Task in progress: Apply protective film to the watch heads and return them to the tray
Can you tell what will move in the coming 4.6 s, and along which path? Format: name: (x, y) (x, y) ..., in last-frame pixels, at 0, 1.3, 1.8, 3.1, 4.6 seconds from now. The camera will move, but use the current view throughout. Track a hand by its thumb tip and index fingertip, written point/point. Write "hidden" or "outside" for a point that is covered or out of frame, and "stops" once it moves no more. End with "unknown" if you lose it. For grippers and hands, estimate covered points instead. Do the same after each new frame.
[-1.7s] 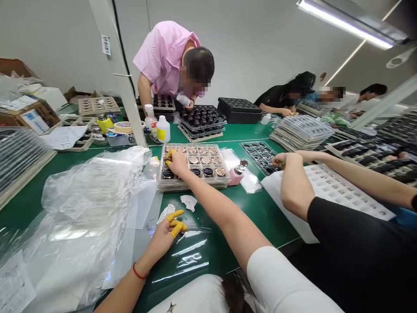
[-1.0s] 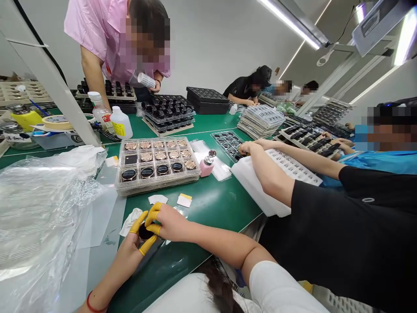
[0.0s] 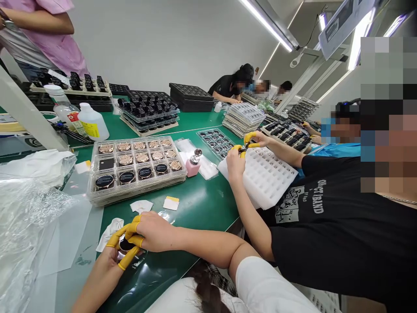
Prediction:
round rose-gold watch head: (126, 243) (125, 239) (116, 239) (120, 237) (126, 240)
small white wiping cloth: (141, 206) (130, 212) (93, 255) (100, 237) (100, 237)
left hand: (140, 247)/(133, 231) (133, 247)/(128, 228) (128, 244)/(123, 225) (127, 243)/(122, 226) (134, 248)/(130, 227)
right hand: (130, 240)/(129, 239) (138, 211)/(136, 213) (123, 244)/(111, 248) (145, 221)/(146, 223) (133, 231)/(130, 233)

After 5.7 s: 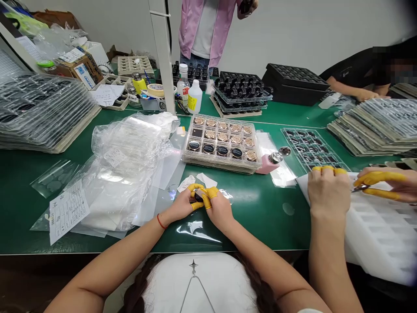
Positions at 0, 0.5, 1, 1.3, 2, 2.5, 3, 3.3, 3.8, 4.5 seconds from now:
round rose-gold watch head: (197, 197) (202, 194) (207, 137) (197, 132) stops
round rose-gold watch head: (210, 135) (210, 135) (210, 134) (210, 134) (211, 133) (197, 195) (199, 196) (200, 197) (200, 197) (196, 192)
left hand: (207, 204)/(206, 190) (208, 205)/(206, 190) (205, 197)/(202, 182) (205, 202)/(206, 188) (204, 197)/(205, 187) (206, 203)/(205, 181) (205, 206)/(206, 190) (206, 208)/(207, 190) (206, 206)/(205, 191) (202, 201)/(203, 187)
right hand: (207, 200)/(203, 198) (223, 183)/(223, 177) (207, 138)/(206, 136) (203, 126)/(202, 126) (209, 134)/(211, 130) (205, 196)/(199, 195) (198, 202)/(200, 201) (211, 189)/(211, 193) (213, 181)/(211, 181) (197, 197)/(192, 197)

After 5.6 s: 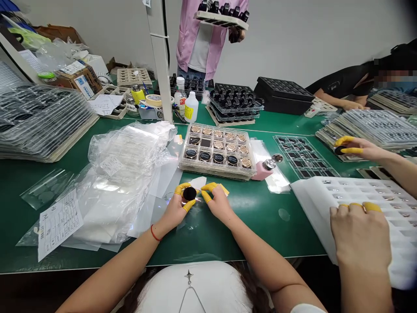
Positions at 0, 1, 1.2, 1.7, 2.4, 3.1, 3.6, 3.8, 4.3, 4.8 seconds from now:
round rose-gold watch head: (190, 194) (189, 193) (194, 198) (196, 200) stops
clear protective film sheet: (195, 228) (203, 223) (202, 225) (198, 226) (201, 229) (201, 230) (200, 230) (200, 230) (201, 230) (198, 232)
left hand: (195, 200)/(190, 186) (198, 198)/(192, 186) (201, 204)/(197, 191) (201, 210)/(201, 194) stops
right hand: (203, 193)/(200, 190) (203, 192)/(203, 192) (206, 188)/(206, 188) (202, 193)/(201, 196) (200, 196)/(201, 200) (200, 197)/(202, 200) (200, 196)/(202, 200) (200, 196)/(202, 200) (200, 197)/(201, 199) (214, 191)/(215, 187)

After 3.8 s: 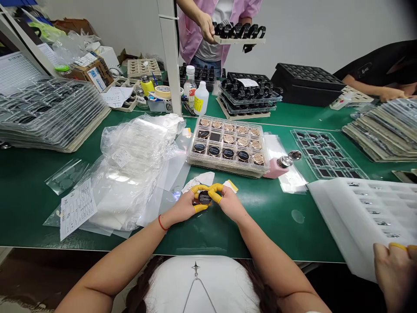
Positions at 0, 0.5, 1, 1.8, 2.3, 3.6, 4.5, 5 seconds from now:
round rose-gold watch head: (204, 197) (204, 197) (205, 198) (201, 196) (204, 197) (205, 196) (219, 130) (213, 136)
white scraper card with yellow edge: (231, 187) (231, 187) (230, 185) (203, 195) (214, 185) hidden (229, 183) (229, 183)
left hand: (209, 206)/(210, 190) (209, 206)/(210, 189) (209, 206)/(210, 192) (207, 205)/(210, 192) (211, 206)/(211, 192) (210, 206)/(211, 190) (209, 200)/(206, 181) (209, 200)/(208, 185)
right hand: (207, 192)/(209, 195) (208, 192)/(209, 195) (222, 186)/(223, 183) (208, 198)/(206, 197) (217, 189)/(213, 189) (215, 191)/(209, 189) (221, 129)/(220, 127) (211, 134)/(210, 133)

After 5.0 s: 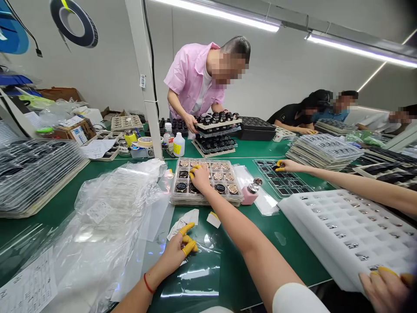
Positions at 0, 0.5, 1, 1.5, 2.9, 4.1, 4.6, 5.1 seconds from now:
round rose-gold watch head: hidden (207, 176) (188, 236) (189, 246) (184, 231) (170, 222) (127, 280) outside
small white wiping cloth: (191, 217) (191, 217) (191, 217) (191, 217) (182, 226) (193, 220) stops
clear protective film sheet: (195, 270) (195, 270) (195, 270) (195, 270) (195, 270) (199, 273) (177, 291) outside
left hand: (196, 240)/(195, 224) (197, 240)/(196, 227) (196, 241)/(193, 222) (199, 249)/(198, 230) (192, 242)/(190, 226) (181, 228)/(172, 215) (138, 283)/(140, 266) outside
right hand: (191, 173)/(190, 173) (206, 174)/(208, 173) (281, 233)/(265, 230) (193, 240)/(192, 243) (188, 236)/(184, 235) (215, 286)/(207, 297) (191, 281)/(171, 277) (114, 242)/(112, 226)

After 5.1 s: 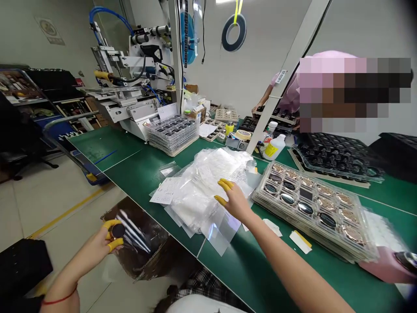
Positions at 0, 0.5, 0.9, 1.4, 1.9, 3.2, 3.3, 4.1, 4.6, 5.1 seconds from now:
round rose-gold watch head: (118, 231) (171, 216) (210, 204) (258, 206) (266, 201) (266, 212) (265, 213) (274, 230) (276, 234) (275, 234)
clear protective film sheet: (220, 217) (218, 218) (222, 258) (272, 258) (306, 262) (282, 259) (287, 261) (303, 269) (299, 271) (298, 273)
right hand: (216, 196)/(217, 184) (217, 197)/(213, 195) (243, 291)/(232, 271) (304, 240)/(300, 225) (293, 249)/(291, 255) (290, 235)/(288, 229) (291, 234)/(288, 228) (291, 230)/(290, 235) (282, 230)/(282, 234) (281, 230)/(279, 233)

